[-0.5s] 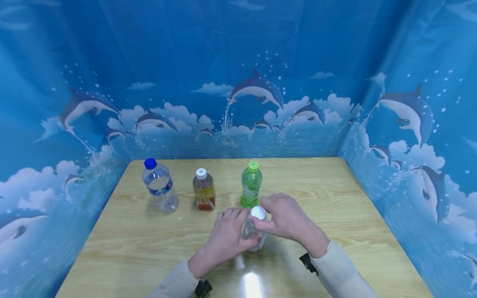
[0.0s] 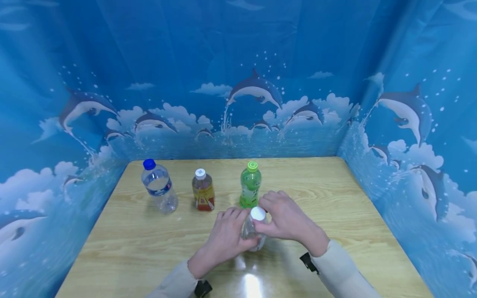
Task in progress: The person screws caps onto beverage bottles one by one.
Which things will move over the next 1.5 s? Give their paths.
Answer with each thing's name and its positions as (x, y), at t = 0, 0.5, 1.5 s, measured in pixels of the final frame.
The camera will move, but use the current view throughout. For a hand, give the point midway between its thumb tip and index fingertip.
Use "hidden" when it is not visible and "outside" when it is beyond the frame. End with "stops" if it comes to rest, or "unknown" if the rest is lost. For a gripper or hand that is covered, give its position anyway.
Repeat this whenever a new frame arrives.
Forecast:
clear plastic bottle with white cap: (255, 230) (260, 224) (284, 192)
left hand: (256, 224) (261, 218) (282, 187)
right hand: (259, 220) (264, 215) (288, 178)

